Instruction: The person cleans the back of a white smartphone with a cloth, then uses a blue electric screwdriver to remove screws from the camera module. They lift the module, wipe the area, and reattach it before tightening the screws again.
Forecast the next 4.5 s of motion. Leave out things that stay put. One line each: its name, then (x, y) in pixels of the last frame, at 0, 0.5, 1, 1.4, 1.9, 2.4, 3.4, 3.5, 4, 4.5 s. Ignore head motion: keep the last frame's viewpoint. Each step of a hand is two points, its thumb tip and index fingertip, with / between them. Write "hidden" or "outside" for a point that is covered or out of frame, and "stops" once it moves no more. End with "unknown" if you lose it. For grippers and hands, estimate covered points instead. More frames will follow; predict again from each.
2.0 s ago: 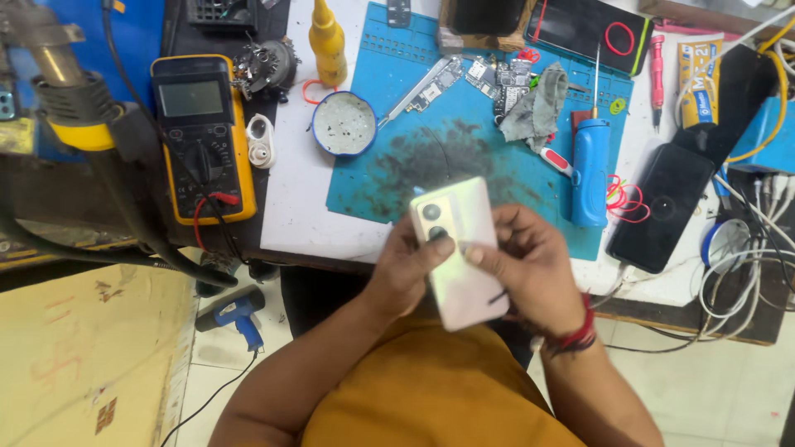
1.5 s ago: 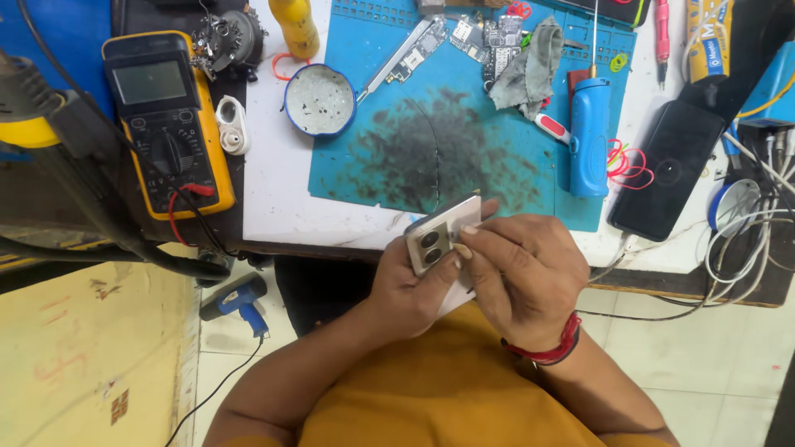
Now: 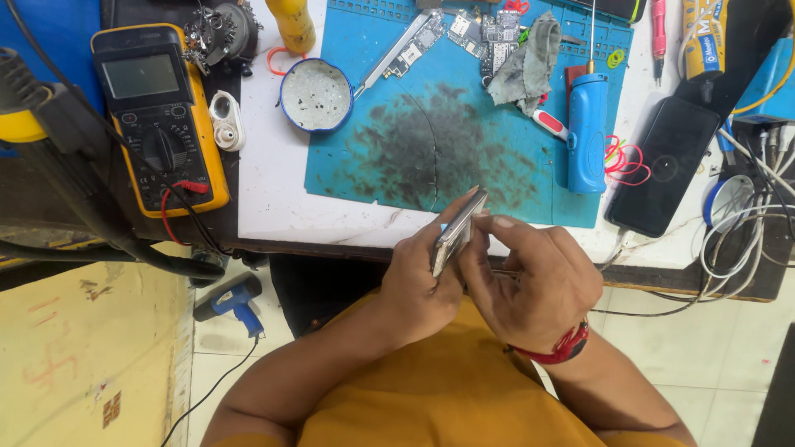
white smartphone: (457, 233) (456, 232) (456, 230) (455, 238) (454, 247) (455, 239) (467, 268) (468, 268) (469, 273) (473, 278)
left hand: (461, 246)/(475, 194) (465, 242)/(473, 187) (471, 244)/(472, 189) (469, 239)/(481, 195) (477, 250)/(487, 195) (479, 267)/(484, 199) (480, 270)/(506, 206) (479, 272)/(507, 208) (478, 273)/(506, 229) (479, 287)/(502, 256)
right hand: (475, 232)/(501, 217) (470, 231)/(514, 242) (468, 230)/(499, 225) (472, 242)/(499, 243) (474, 272)/(504, 265) (447, 291)/(469, 274) (622, 144)/(634, 137) (634, 148)/(641, 136) (516, 215)/(520, 200) (510, 212)/(502, 210)

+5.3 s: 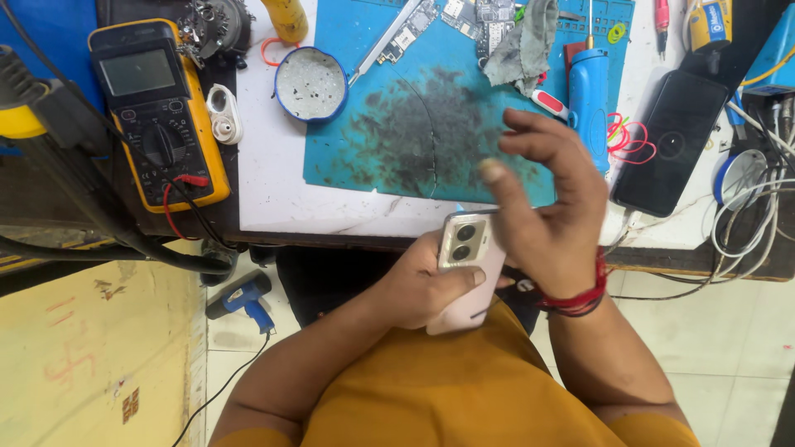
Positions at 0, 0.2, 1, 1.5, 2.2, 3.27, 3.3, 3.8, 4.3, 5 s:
white smartphone: (467, 269) (469, 270) (480, 198) (397, 157) (398, 156) (394, 148) (396, 148) (397, 160) (397, 155) (387, 156)
white and red toothbrush: (551, 104) (551, 104) (551, 104) (541, 97) (612, 142) (534, 234) (524, 230) (524, 248) (519, 233) (536, 259)
thin black strip: (486, 309) (485, 309) (414, 211) (333, 162) (337, 148) (329, 145) (331, 146) (339, 157) (338, 160) (320, 155)
left hand: (475, 274)/(496, 248) (481, 269)/(502, 241) (318, 196)/(438, 139) (414, 154)/(422, 109) (410, 151)/(426, 111) (426, 158)/(435, 105) (426, 159)/(435, 106) (433, 160)/(437, 109) (424, 169)/(429, 122) (406, 153)/(409, 106)
right hand: (487, 171)/(507, 142) (458, 253)/(475, 193) (552, 203)/(546, 186) (556, 116)/(544, 88) (596, 154)/(582, 131) (522, 227)/(517, 199) (515, 234)/(506, 209) (520, 244)/(495, 204) (507, 248)/(480, 204) (523, 247)/(507, 212)

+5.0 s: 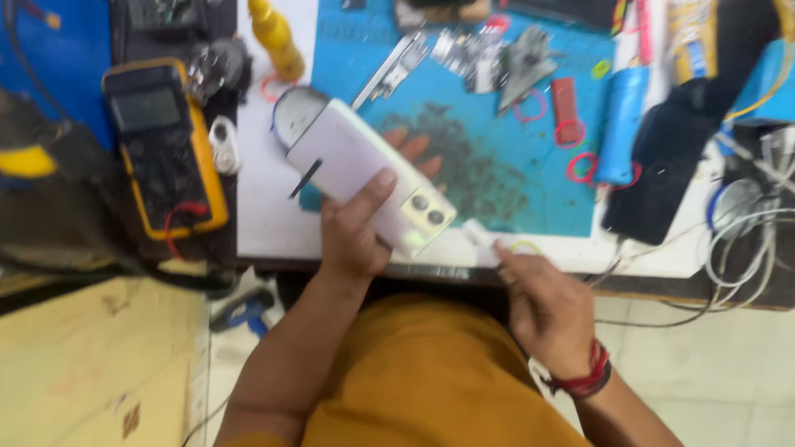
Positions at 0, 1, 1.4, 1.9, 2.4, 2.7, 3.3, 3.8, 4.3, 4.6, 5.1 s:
white smartphone: (371, 178) (383, 185) (395, 190) (442, 167) (442, 157) stops
white and red toothbrush: (522, 276) (482, 251) (491, 73) stops
blue electric screwdriver: (622, 123) (622, 123) (622, 123) (622, 123) (622, 123) (622, 123) (621, 112) (602, 237) (547, 285) (554, 290) (539, 298)
thin black strip: (306, 179) (322, 196) (337, 189) (399, 142) (414, 150) (418, 141) (384, 95) (358, 61) stops
left hand: (389, 174)/(394, 128) (407, 190)/(408, 145) (405, 182)/(412, 148) (388, 181)/(359, 127) (361, 218)/(396, 217) (434, 182)/(426, 136) (416, 142)/(412, 131) (472, 240)/(466, 210) (470, 232)/(477, 209) (461, 232)/(485, 210) (460, 237)/(491, 210)
right hand: (511, 263)/(492, 229) (484, 262)/(456, 230) (490, 187)/(496, 142) (472, 195)/(469, 171) (693, 96)/(707, 73) (517, 187)/(524, 175) (591, 130)/(635, 110) (601, 246)/(593, 212) (513, 303)/(542, 265) (526, 303)/(563, 264) (517, 301)/(543, 275)

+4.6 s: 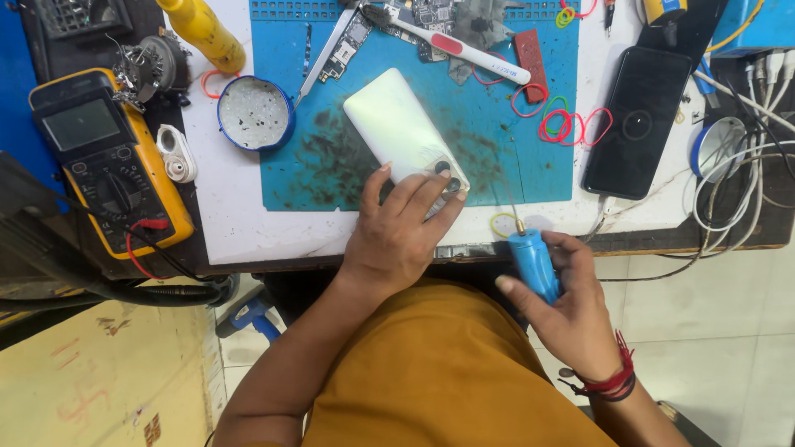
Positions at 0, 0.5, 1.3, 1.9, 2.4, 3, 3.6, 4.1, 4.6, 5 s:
blue electric screwdriver: (535, 268) (523, 277) (527, 281) (527, 283) (523, 272) (519, 258) (524, 257) (528, 256) (531, 257) (534, 260)
right hand: (511, 284)/(547, 239) (504, 282)/(529, 252) (508, 288)/(535, 259) (508, 291)/(533, 261) (503, 279)/(529, 248) (496, 265)/(523, 235) (501, 267)/(529, 234) (504, 267)/(532, 233) (507, 268)/(534, 233) (513, 273)/(538, 238)

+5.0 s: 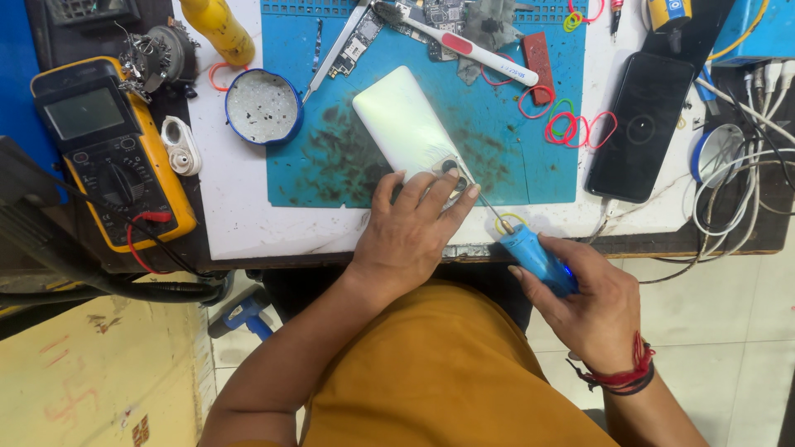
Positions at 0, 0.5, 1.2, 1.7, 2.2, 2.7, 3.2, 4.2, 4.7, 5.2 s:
blue electric screwdriver: (539, 262) (523, 232) (530, 126) stops
black smartphone: (640, 128) (640, 128) (640, 128) (640, 131) (615, 176) (622, 196) (626, 196) (624, 183) stops
white charging cable: (610, 211) (610, 211) (610, 211) (626, 211) (613, 252) (622, 269) (617, 265) (601, 257) stops
left hand: (443, 221)/(471, 188) (442, 221)/(470, 188) (452, 215)/(462, 203) (472, 230)/(455, 224) (527, 265)/(517, 253) (577, 251)/(616, 225) (580, 255)/(613, 232) (579, 259)/(603, 238) stops
right hand: (519, 275)/(546, 241) (502, 241)/(529, 208) (595, 205)/(661, 190) (616, 210)/(633, 212) (607, 247)/(616, 249) (618, 266)/(626, 267) (626, 267)/(606, 263) (611, 261)/(593, 263) stops

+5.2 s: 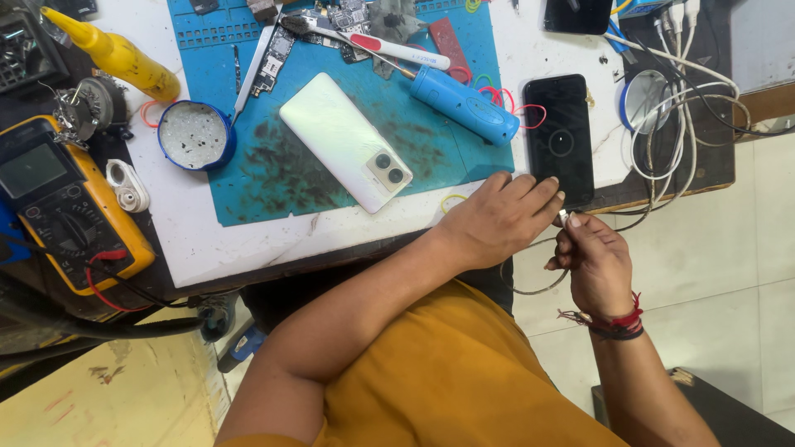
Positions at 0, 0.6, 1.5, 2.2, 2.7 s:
left hand: (536, 221)/(556, 194) (538, 222)/(557, 194) (342, 195)/(334, 177) (353, 191)/(337, 163) (379, 211)/(341, 156)
right hand: (576, 219)/(561, 224) (582, 214)/(564, 218) (379, 251)/(383, 227) (455, 162)/(448, 142) (380, 51)/(380, 38)

